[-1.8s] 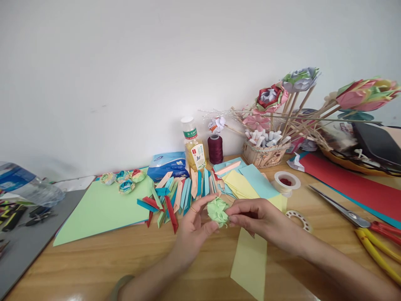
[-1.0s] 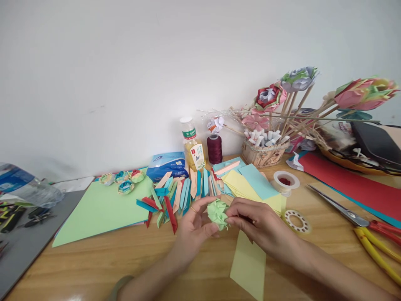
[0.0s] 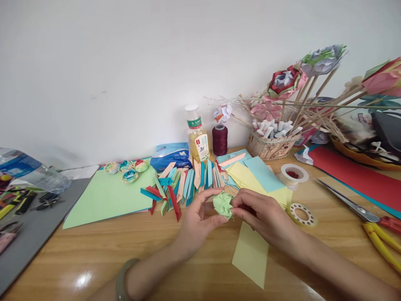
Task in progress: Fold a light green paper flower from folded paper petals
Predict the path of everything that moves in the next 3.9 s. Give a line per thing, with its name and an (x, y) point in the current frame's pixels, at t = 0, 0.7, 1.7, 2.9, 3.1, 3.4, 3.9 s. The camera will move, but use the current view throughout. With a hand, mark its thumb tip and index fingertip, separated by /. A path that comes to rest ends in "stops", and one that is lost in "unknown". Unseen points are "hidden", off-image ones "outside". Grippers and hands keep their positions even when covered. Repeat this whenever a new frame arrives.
left hand: (228, 218)/(221, 192) (227, 217)/(219, 192) (229, 221)/(222, 194) (229, 217)/(222, 189) (230, 222)/(223, 193) (229, 219)/(222, 191) (217, 204)/(223, 191)

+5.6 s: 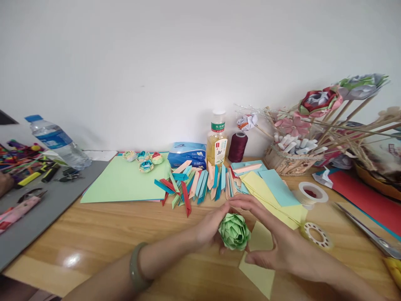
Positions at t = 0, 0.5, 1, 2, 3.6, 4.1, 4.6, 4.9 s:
light green paper flower: (234, 232) (237, 221) (236, 220) (236, 220) (236, 220) (236, 220) (236, 220) (239, 217)
left hand: (230, 197)/(248, 221) (211, 193)/(228, 215) (131, 197)/(144, 185) (126, 174)/(135, 174) (151, 184)/(157, 183) (228, 236)/(233, 228) (248, 249)/(236, 204) (247, 240)/(240, 201)
right hand: (247, 251)/(229, 206) (237, 224)/(231, 200) (238, 207)/(233, 193) (157, 202)/(156, 205) unknown

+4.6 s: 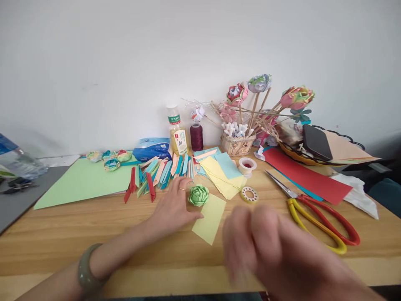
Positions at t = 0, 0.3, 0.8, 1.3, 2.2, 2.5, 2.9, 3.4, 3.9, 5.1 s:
light green paper flower: (199, 196) (199, 193) (188, 176) (181, 173) (181, 171) (182, 172) (185, 175) (182, 170) (179, 168) (183, 170)
left hand: (201, 213)/(193, 181) (201, 207)/(196, 178) (188, 184)/(189, 164) (178, 181)/(178, 160) (171, 162)/(182, 155) (174, 166)/(182, 156) (173, 169)/(184, 160) (172, 169)/(180, 154) (179, 179)/(179, 154) (178, 176)/(184, 157)

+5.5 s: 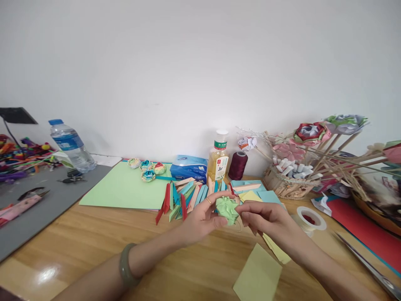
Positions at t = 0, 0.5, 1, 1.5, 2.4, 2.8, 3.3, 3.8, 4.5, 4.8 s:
light green paper flower: (227, 209) (229, 208) (227, 206) (228, 207) (229, 212) (229, 211) (229, 211) (226, 210) (228, 227) (228, 233)
left hand: (229, 222)/(233, 195) (230, 222)/(232, 194) (226, 218)/(229, 192) (227, 220)/(230, 193) (229, 226)/(233, 194) (228, 223)/(233, 193) (228, 223)/(233, 194) (227, 221)/(229, 190) (221, 204)/(238, 208) (225, 209)/(243, 221)
right hand: (241, 214)/(234, 219) (244, 211)/(238, 215) (239, 207)/(238, 220) (238, 208)/(238, 219) (237, 217)/(242, 229) (238, 215)/(241, 228) (238, 216)/(240, 230) (235, 209)/(242, 225) (236, 219)/(231, 227) (234, 217)/(238, 224)

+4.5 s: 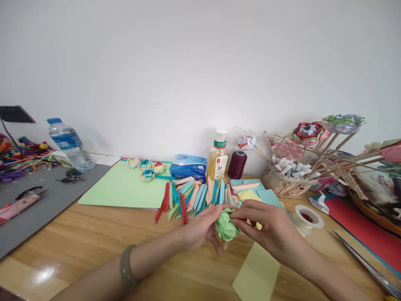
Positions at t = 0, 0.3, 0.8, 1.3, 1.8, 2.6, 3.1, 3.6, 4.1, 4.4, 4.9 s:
light green paper flower: (227, 225) (227, 231) (227, 225) (225, 224) (226, 226) (224, 204) stops
left hand: (221, 203)/(237, 206) (225, 208)/(242, 219) (221, 205)/(239, 211) (220, 204)/(238, 209) (221, 205)/(241, 213) (217, 201)/(223, 186) (218, 203)/(224, 190) stops
right hand: (235, 217)/(231, 225) (233, 216)/(237, 222) (243, 208)/(240, 212) (250, 219)/(231, 218) (246, 225)/(225, 218) (234, 211)/(233, 215) (239, 209)/(231, 215) (234, 209)/(233, 219) (236, 209)/(234, 213) (236, 208)/(235, 214) (233, 205)/(235, 216)

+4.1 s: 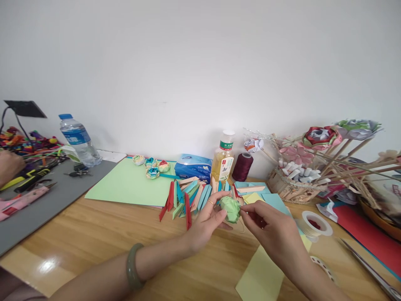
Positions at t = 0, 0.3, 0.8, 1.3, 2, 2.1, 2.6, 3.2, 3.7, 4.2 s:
left hand: (228, 209)/(230, 194) (229, 211)/(230, 195) (226, 208)/(228, 193) (227, 210)/(230, 194) (233, 221)/(237, 199) (234, 221)/(237, 199) (234, 220)/(237, 200) stops
right hand: (243, 211)/(240, 215) (242, 210)/(241, 216) (239, 208)/(241, 219) (237, 213)/(241, 222) (238, 218)/(243, 228) stops

